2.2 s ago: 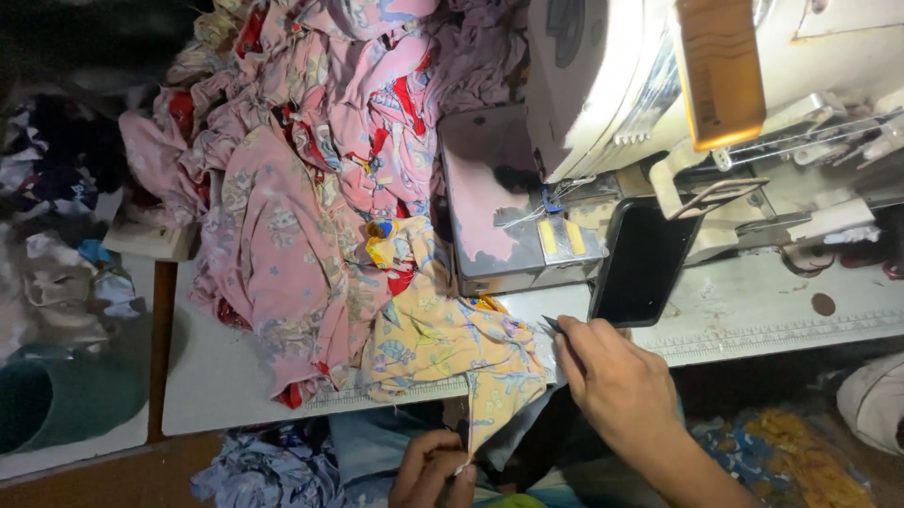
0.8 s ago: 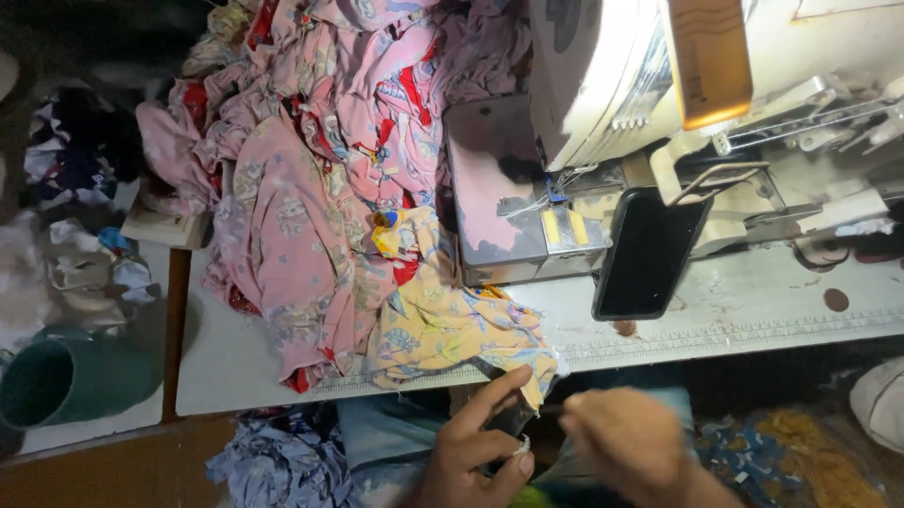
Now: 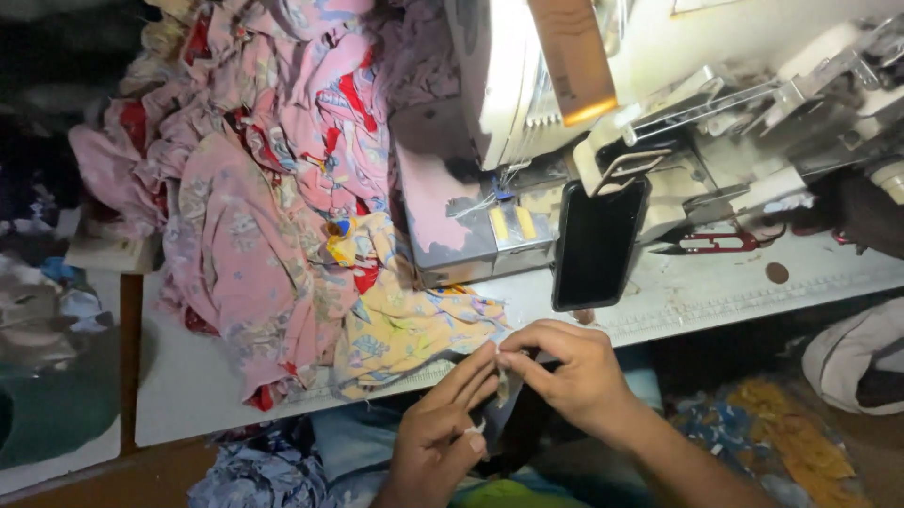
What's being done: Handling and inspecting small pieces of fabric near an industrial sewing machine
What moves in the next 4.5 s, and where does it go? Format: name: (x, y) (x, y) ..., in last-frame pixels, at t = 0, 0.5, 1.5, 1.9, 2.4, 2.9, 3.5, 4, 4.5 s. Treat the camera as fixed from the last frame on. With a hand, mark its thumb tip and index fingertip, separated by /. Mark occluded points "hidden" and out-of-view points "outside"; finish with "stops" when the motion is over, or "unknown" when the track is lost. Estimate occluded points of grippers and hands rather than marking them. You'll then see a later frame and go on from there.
yellow printed garment: (412, 325) (423, 326) (405, 317) (398, 326) (388, 318) (390, 316) (386, 314) (387, 318) (459, 252)
left hand: (486, 421)/(487, 447) (472, 418)/(442, 445) (536, 409)/(492, 393) (435, 351)/(443, 367) (470, 397)/(468, 362) (458, 386)/(460, 350) (463, 389)/(464, 357) (448, 393)/(451, 360) (464, 160)/(461, 181)
right hand: (498, 356)/(501, 353) (541, 365)/(530, 355) (521, 373)/(517, 371) (522, 355)/(504, 346) (505, 392)/(495, 376) (504, 382)/(492, 352) (497, 383)/(487, 351) (517, 383)/(509, 350) (514, 245)/(490, 261)

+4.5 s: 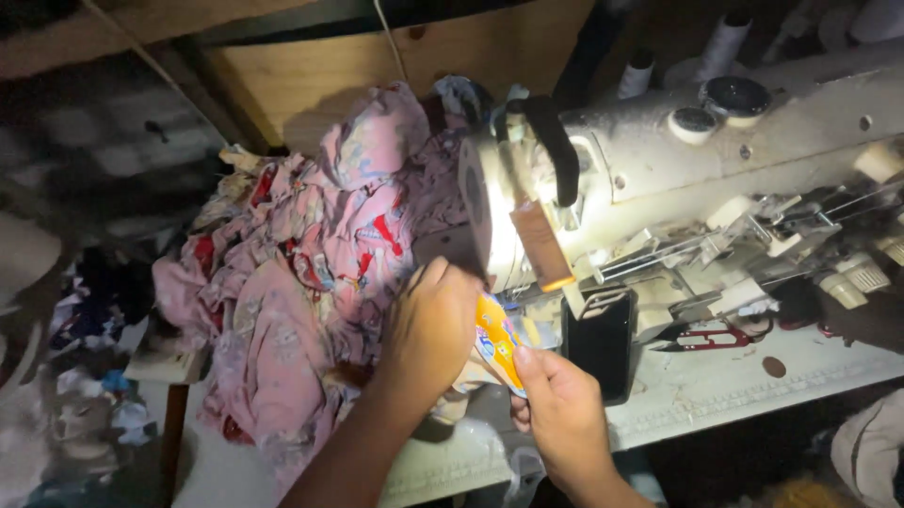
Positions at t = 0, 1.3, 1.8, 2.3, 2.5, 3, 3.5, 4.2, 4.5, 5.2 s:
yellow printed garment: (473, 360) (466, 351) (467, 345) (462, 343) (453, 347) (446, 364) (444, 358) (501, 323) (505, 354) (469, 363)
left hand: (474, 287)/(472, 301) (486, 264)/(483, 236) (472, 267)/(474, 230) (459, 276)/(465, 258) (478, 290)/(438, 298) (483, 324)/(485, 331) (463, 304)/(472, 289) (511, 351)/(495, 352) (499, 377)/(484, 351) (480, 337)/(460, 317)
right hand: (521, 353)/(501, 367) (526, 352)/(526, 391) (516, 354)/(520, 338) (517, 353)/(519, 329) (531, 359)/(520, 335) (534, 349)/(509, 316) (513, 340)/(518, 335) (501, 373)/(497, 369) (525, 412)/(519, 426) (514, 398)/(509, 395)

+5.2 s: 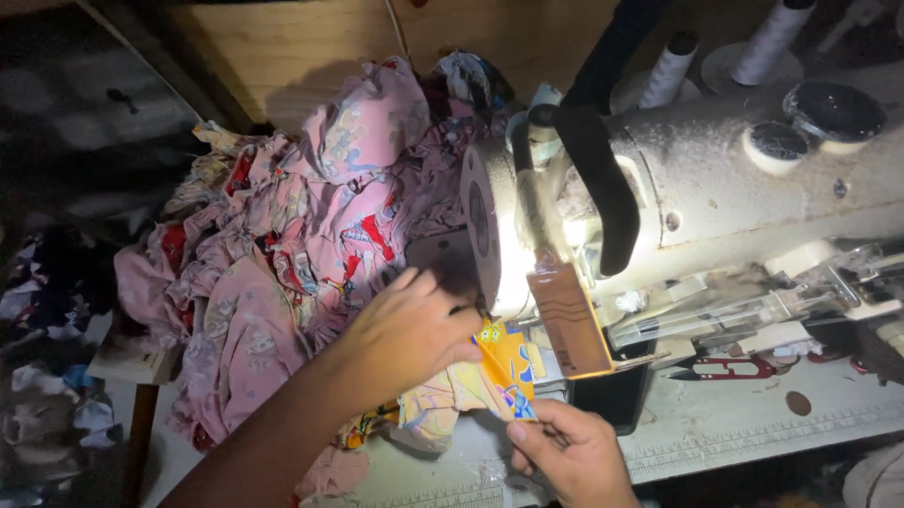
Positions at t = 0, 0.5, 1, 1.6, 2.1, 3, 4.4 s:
yellow printed garment: (463, 388) (442, 392) (469, 412) (483, 400) (470, 394) (502, 360) (489, 348)
left hand: (477, 360)/(456, 336) (460, 327)/(475, 313) (493, 397)/(482, 399) (486, 388)/(472, 367) (485, 366)/(458, 355) (506, 417)/(495, 413) (530, 397)/(501, 403)
right hand: (512, 430)/(506, 423) (521, 387)/(516, 381) (503, 405)/(494, 395) (516, 445)/(507, 446) (509, 435)/(505, 424) (518, 427)/(509, 408) (537, 406)/(527, 362)

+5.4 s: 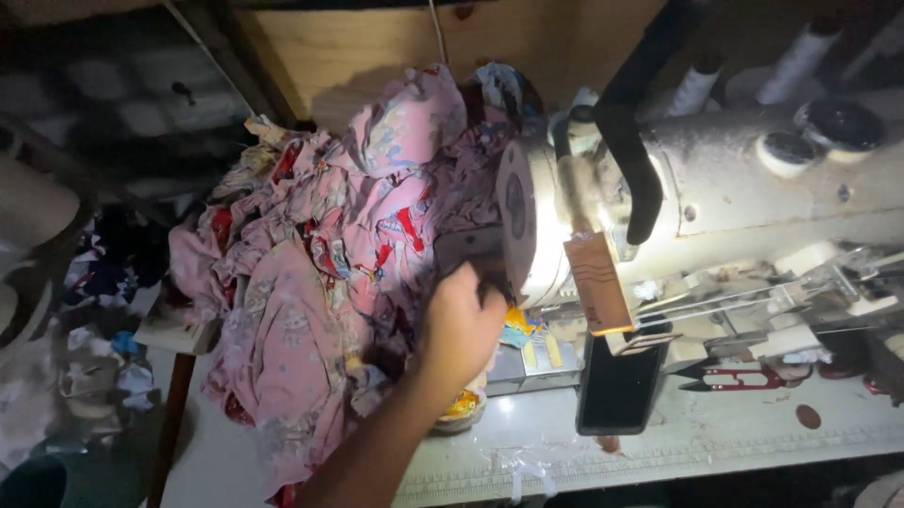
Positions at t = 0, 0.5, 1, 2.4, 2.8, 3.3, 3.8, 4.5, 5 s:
yellow printed garment: (473, 388) (466, 407) (453, 387) (435, 357) (405, 377) (387, 395) (401, 395) stops
red thread snips: (734, 378) (734, 378) (734, 378) (487, 347) (503, 403) (508, 430) (497, 442) (531, 459) (531, 439)
left hand: (491, 294)/(486, 299) (509, 303)/(496, 314) (482, 290)/(489, 290) (435, 366)/(424, 388) (441, 399)/(443, 415) (476, 441)/(466, 430) (446, 429)/(446, 434) (473, 439)/(474, 423) (472, 422)/(481, 414)

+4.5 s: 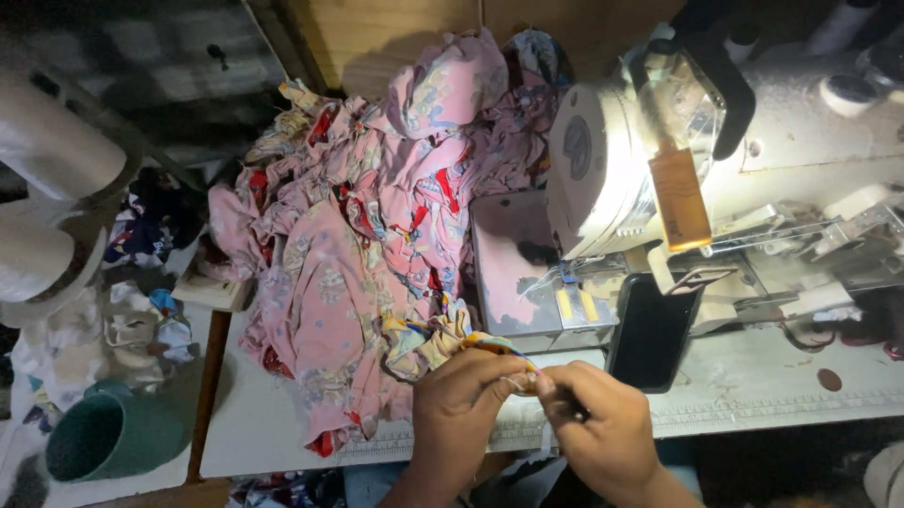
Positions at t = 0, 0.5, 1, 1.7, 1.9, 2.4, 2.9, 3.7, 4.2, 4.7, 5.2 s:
yellow printed garment: (441, 344) (443, 346) (461, 359) (472, 373) stops
red thread snips: (571, 401) (572, 380) (614, 390) (753, 364) stops
translucent white plastic bag: hidden hidden hidden (533, 482) (532, 499) (541, 501) (526, 485) outside (530, 493) (510, 500) (521, 497)
left hand: (518, 378)/(522, 362) (520, 360)/(526, 356) (530, 404)/(536, 407) (521, 482)/(486, 441) (489, 475)/(481, 472) (451, 496)/(436, 506) (455, 491)/(435, 477) (474, 487)/(471, 483) (445, 498)/(443, 493) outside (450, 495)/(449, 466)
right hand: (549, 391)/(542, 390) (564, 392)/(581, 363) (612, 402)/(619, 379) (602, 482)/(609, 474) (579, 485)/(591, 500) (623, 493)/(644, 507) (622, 496)/(630, 475) (617, 506)/outside (612, 494)/(613, 480) outside/(528, 496) outside

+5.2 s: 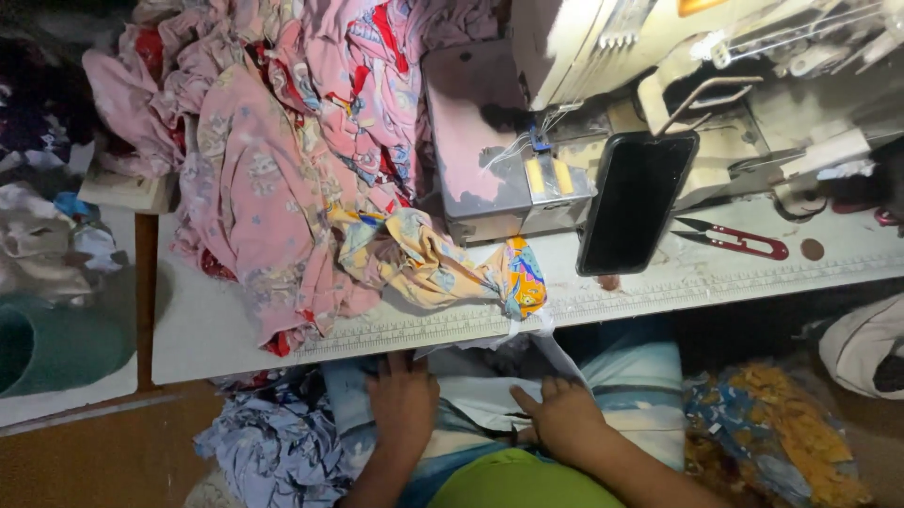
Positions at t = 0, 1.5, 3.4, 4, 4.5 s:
yellow printed garment: (435, 265) (435, 265) (392, 393) (392, 281) (420, 290)
left hand: (424, 383)/(422, 358) (280, 258)/(275, 229) (331, 398)/(330, 413) (533, 271)/(530, 273) (461, 271)/(460, 283)
right hand: (518, 435)/(514, 389) (754, 302)/(743, 286) (632, 339)/(617, 341) (546, 319)/(546, 315) (549, 267)/(539, 297)

